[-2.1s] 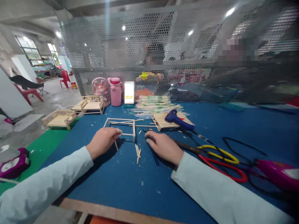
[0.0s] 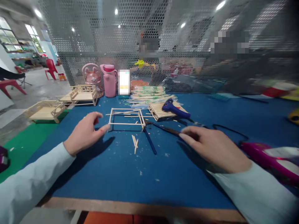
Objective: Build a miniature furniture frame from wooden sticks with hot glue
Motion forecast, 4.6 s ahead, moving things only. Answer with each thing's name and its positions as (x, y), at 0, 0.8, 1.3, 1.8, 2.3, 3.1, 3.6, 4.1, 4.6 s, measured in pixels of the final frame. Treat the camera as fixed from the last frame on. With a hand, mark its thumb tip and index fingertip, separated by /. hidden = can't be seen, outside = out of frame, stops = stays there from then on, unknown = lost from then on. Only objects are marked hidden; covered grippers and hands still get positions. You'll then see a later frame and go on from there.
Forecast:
wooden stick frame: (127, 118) (127, 118) (127, 118) (127, 118) (125, 117) (125, 117) (124, 118) (119, 118) (118, 120)
scissors with red and yellow handles: (180, 134) (193, 138) (210, 132) (191, 148) (194, 150) stops
short wooden stick: hidden hidden (114, 134) hidden hidden (117, 126) (120, 128) (121, 130) (123, 128)
left hand: (109, 125)/(102, 118) (108, 131)/(106, 133) (113, 134)/(110, 135) (113, 138)/(116, 138) (105, 126)/(108, 128) (115, 120)/(117, 121) (119, 122)/(121, 123) (122, 123)/(123, 126) (126, 128)/(126, 125)
right hand: (181, 133)/(180, 135) (208, 149)/(206, 150) (201, 134)/(205, 142) (190, 150)/(195, 160) (130, 128)/(127, 122) (137, 116)/(135, 117) (138, 115)/(136, 116) (133, 130)/(124, 113) (124, 133)/(120, 120)

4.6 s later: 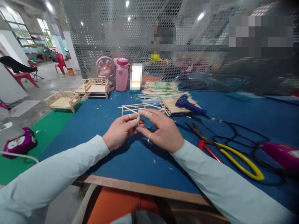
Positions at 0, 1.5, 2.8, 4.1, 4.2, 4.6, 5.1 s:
wooden stick frame: (134, 112) (131, 113) (131, 113) (144, 110) (143, 106) (137, 111) (134, 112)
short wooden stick: (138, 121) (142, 120) (143, 120) (147, 114) (146, 112) (132, 110) (138, 112)
left hand: (143, 120)/(142, 117) (147, 121)/(147, 121) (147, 123)/(148, 118) (139, 124)/(133, 116) (138, 123)/(130, 109) (138, 126)/(132, 118) (137, 127)/(132, 119)
right hand: (140, 125)/(136, 112) (141, 126)/(140, 112) (139, 129)/(140, 110) (151, 119)/(149, 121) (149, 115)/(146, 116) (134, 112)/(127, 110) (154, 117)/(149, 117)

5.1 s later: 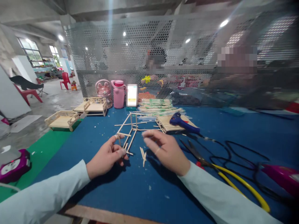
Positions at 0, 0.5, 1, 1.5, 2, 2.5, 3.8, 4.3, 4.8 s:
wooden stick frame: (127, 133) (125, 133) (117, 139) (123, 139) (123, 140) (133, 140) stops
short wooden stick: (130, 134) (136, 136) (142, 138) (129, 139) (131, 143) (150, 131) (137, 149) (138, 152) (143, 152)
left hand: (129, 148)/(126, 138) (134, 154)/(129, 150) (120, 151)/(119, 157) (126, 155)/(130, 158) (130, 157)/(123, 136) (134, 152)/(136, 149) (134, 160)/(132, 141) (135, 159)/(133, 152) (134, 158)/(135, 155)
right hand: (145, 139)/(141, 138) (128, 155)/(124, 156) (146, 140)/(138, 139) (135, 141)/(128, 146) (137, 143)/(129, 146) (153, 131)/(151, 135) (142, 149)/(135, 151) (142, 150)/(134, 154) (142, 152)/(137, 154)

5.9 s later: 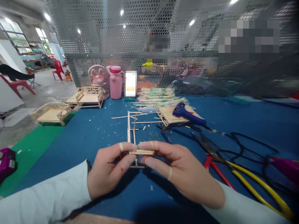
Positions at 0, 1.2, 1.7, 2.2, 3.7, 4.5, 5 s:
wooden stick frame: (133, 137) (132, 138) (132, 137) (127, 137) (108, 129) stops
blue-handled cutting pliers: (167, 132) (167, 132) (167, 132) (167, 132) (167, 132) (169, 133) (184, 128)
short wooden stick: (143, 152) (141, 151) (143, 151) (156, 133) (165, 179) (155, 159) (155, 155)
left hand: (133, 156)/(138, 153) (132, 154)/(134, 151) (133, 155)/(135, 152) (130, 153)/(133, 149) (166, 185)/(175, 167) (159, 160)/(161, 161) (157, 158)/(163, 166)
right hand: (142, 157)/(134, 149) (148, 149)/(137, 153) (154, 152)/(146, 148) (164, 132)/(159, 137) (180, 176)/(171, 167) (171, 132)/(181, 143) (186, 183)/(182, 157)

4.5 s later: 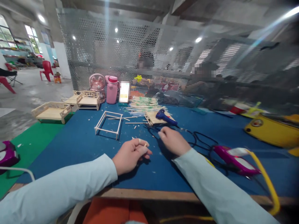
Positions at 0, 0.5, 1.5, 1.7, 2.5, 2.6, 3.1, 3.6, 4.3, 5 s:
blue-handled cutting pliers: (154, 131) (164, 123) (162, 143) (158, 146) (157, 147) (156, 147) (152, 145) (158, 144) (157, 147) (156, 147)
short wooden stick: (145, 146) (145, 142) (144, 139) (145, 142) (144, 145) (143, 145) (143, 143) (143, 142) (145, 144) (145, 144)
left hand: (147, 147)/(148, 147) (147, 143)/(150, 149) (147, 144)/(147, 142) (149, 145)/(148, 145) (151, 148)/(148, 156) (151, 148)/(148, 155) (145, 141)/(138, 154) (147, 144)/(150, 148) (148, 147)/(150, 153) (148, 147)/(148, 159)
right hand: (155, 129)/(162, 136) (163, 152)/(162, 140) (174, 165)/(161, 137) (177, 170)/(159, 141) (177, 165)/(160, 144) (176, 166)/(158, 145) (174, 160)/(161, 142) (175, 165)/(158, 139) (179, 168)/(160, 140) (180, 166)/(159, 143)

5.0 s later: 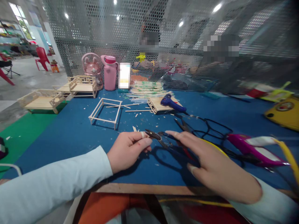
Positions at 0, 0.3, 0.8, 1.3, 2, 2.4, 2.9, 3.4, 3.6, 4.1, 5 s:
scissors with red and yellow handles: (196, 138) (196, 138) (196, 138) (196, 138) (196, 138) (196, 141) (211, 148) (174, 155) stops
blue-handled cutting pliers: (162, 139) (160, 140) (167, 142) (165, 129) (158, 123) (154, 124) stops
short wooden stick: (148, 134) (148, 134) (148, 134) (146, 133) (145, 135) (146, 136) (146, 134) (145, 140) hidden hidden hidden
left hand: (151, 138)/(151, 152) (148, 136)/(144, 151) (151, 135)/(151, 148) (151, 138)/(151, 139) (150, 137)/(150, 138) (154, 138)/(151, 141) (153, 140)/(151, 139) (154, 142)/(156, 146) (153, 143)/(157, 149) (151, 142)/(158, 145) (148, 142)/(157, 147)
right hand: (189, 158)/(164, 132) (187, 160)/(162, 136) (185, 170)/(158, 147) (183, 151)/(166, 123) (156, 128)/(163, 117) (192, 147)/(194, 137) (202, 152)/(195, 138) (165, 164)/(162, 146) (165, 166)/(162, 146) (163, 166)/(161, 146) (161, 167)/(161, 145)

